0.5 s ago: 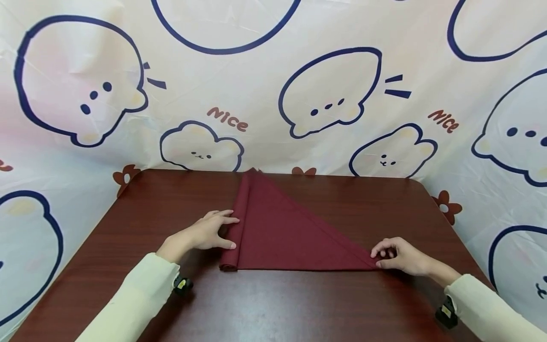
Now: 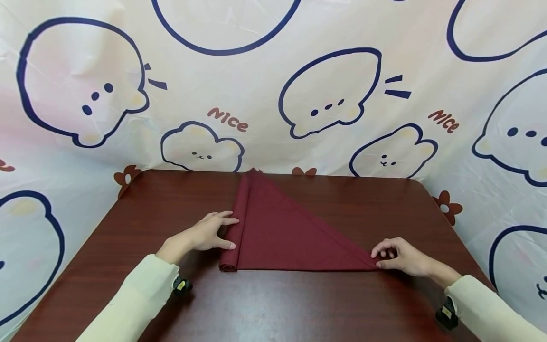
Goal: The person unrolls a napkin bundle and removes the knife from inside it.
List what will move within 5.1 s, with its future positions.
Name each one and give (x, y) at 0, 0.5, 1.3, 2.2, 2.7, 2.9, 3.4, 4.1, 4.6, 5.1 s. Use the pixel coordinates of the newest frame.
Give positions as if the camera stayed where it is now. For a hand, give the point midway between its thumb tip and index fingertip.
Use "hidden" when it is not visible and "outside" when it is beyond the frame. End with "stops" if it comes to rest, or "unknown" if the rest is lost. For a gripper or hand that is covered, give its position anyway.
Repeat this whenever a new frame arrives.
dark red cloth napkin: (282, 236) (282, 235) (282, 235) (287, 234) (296, 235) (297, 235) (297, 235) (297, 236) (294, 235) (292, 235)
left hand: (232, 233) (231, 232) (229, 233) (238, 232) (246, 232) (247, 232) (254, 228) (259, 237) (252, 236) (242, 234)
right hand: (369, 261) (369, 260) (369, 260) (375, 260) (384, 260) stops

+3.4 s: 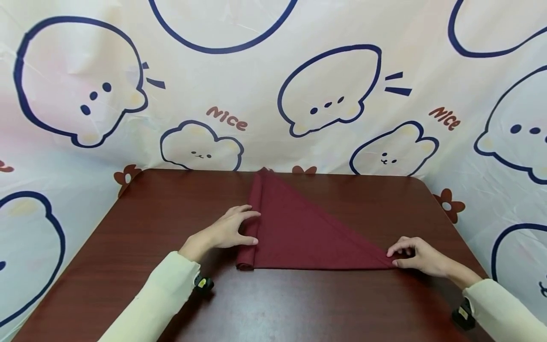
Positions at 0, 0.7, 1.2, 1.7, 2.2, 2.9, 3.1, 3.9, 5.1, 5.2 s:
left hand: (253, 227) (259, 236) (251, 235) (242, 233) (231, 231) (229, 232) (229, 232) (241, 236) (236, 236) (235, 236)

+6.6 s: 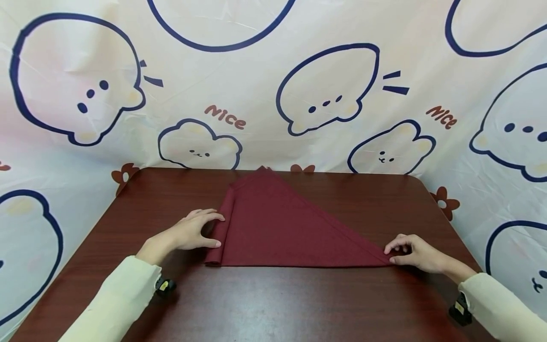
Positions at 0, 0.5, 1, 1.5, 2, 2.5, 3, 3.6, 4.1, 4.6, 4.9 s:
gold table knife: hidden hidden hidden hidden hidden hidden hidden (228, 194) (219, 194) (216, 198) (216, 198)
left hand: (218, 232) (212, 232) (212, 231) (213, 231) (214, 227) (224, 235) (224, 238) (217, 236) (205, 234) (202, 233) (200, 233)

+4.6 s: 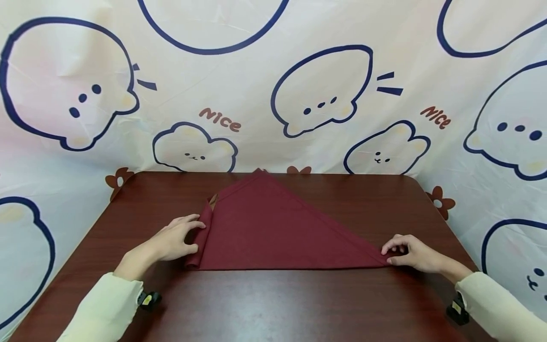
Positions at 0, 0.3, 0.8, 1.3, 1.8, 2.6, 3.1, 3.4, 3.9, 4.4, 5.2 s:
gold table knife: (212, 201) (212, 201) (212, 203) (212, 202) (212, 202) (212, 203) (211, 202) (208, 204) (200, 208) stops

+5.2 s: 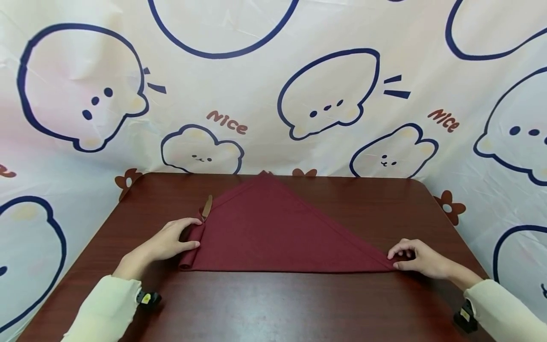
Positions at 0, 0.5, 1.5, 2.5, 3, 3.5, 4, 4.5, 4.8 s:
gold table knife: (206, 211) (206, 212) (199, 212) (190, 214) (190, 214) (190, 214) (183, 216) stops
left hand: (196, 233) (202, 236) (192, 239) (181, 237) (185, 236) (188, 243) (177, 241) (180, 244) (175, 244)

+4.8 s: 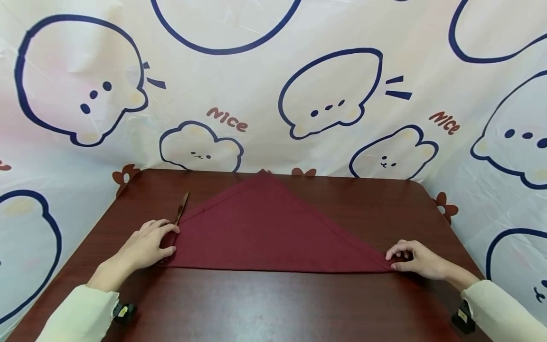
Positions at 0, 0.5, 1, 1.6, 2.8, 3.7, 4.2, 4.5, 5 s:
gold table knife: (179, 216) (171, 216) (169, 217) (170, 216) (169, 217) (168, 218) (159, 221) stops
left hand: (173, 241) (163, 240) (159, 239) (159, 239) (167, 244) (158, 242) (150, 240) stops

